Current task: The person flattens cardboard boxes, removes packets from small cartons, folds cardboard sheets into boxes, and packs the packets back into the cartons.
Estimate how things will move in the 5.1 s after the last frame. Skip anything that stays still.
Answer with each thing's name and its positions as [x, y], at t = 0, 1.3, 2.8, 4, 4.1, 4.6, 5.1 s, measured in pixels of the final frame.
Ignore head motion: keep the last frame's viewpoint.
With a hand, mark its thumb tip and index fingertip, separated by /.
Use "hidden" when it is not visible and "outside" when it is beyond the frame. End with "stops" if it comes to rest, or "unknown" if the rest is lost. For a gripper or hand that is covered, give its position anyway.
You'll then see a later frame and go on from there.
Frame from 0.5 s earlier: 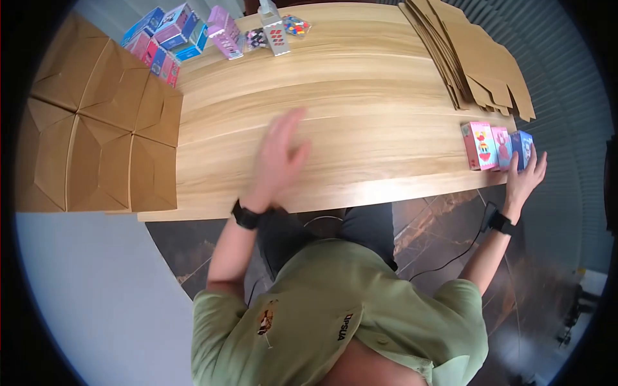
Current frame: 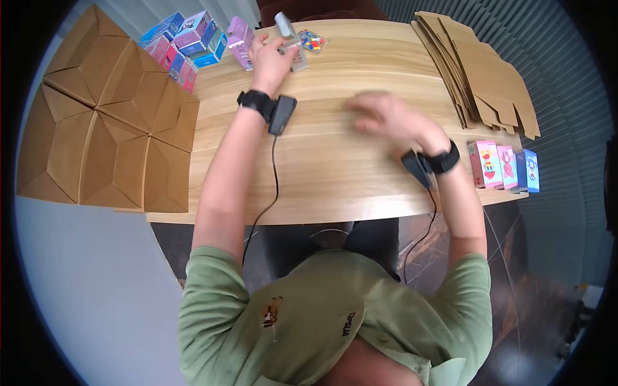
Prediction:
gray toy carton: [294, 50] [299, 162] [307, 168] [513, 158] [512, 158] [513, 166] [513, 166]
packet of multicolored pieces: [311, 41] [264, 168] hidden hidden hidden hidden hidden
purple toy carton: [240, 42] [240, 42] [240, 42] [240, 42] [240, 42] [240, 42] [237, 55]
left hand: [296, 51]/[285, 41] [316, 177]/[276, 135] [330, 182]/[291, 141] [340, 189]/[348, 160] [337, 186]/[344, 158] [246, 76]/[227, 64] [244, 57]/[237, 48]
right hand: [361, 123]/[351, 102] [315, 170]/[313, 158] [313, 189]/[306, 158] [504, 170]/[521, 158] [506, 171]/[521, 160] [484, 156]/[498, 133] [298, 72]/[289, 52]

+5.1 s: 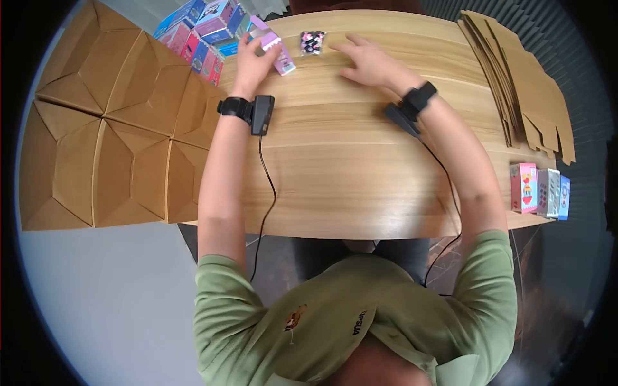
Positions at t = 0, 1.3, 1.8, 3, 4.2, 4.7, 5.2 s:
purple toy carton: [271, 47] [362, 194] [362, 197] [359, 199] [367, 201] [382, 222] [380, 221]
packet of black and pink pieces: [312, 42] [391, 191] [359, 189] hidden hidden hidden hidden
left hand: [279, 48]/[270, 38] [374, 200]/[339, 148] [380, 203]/[329, 150] [374, 196]/[340, 161] [375, 197]/[345, 169] [375, 198]/[365, 160] [377, 198]/[364, 151]
right hand: [342, 70]/[332, 45] [410, 205]/[414, 195] [388, 203]/[391, 165] [363, 205]/[360, 178] [370, 219]/[367, 185] [395, 216]/[401, 172] [381, 235]/[393, 181]

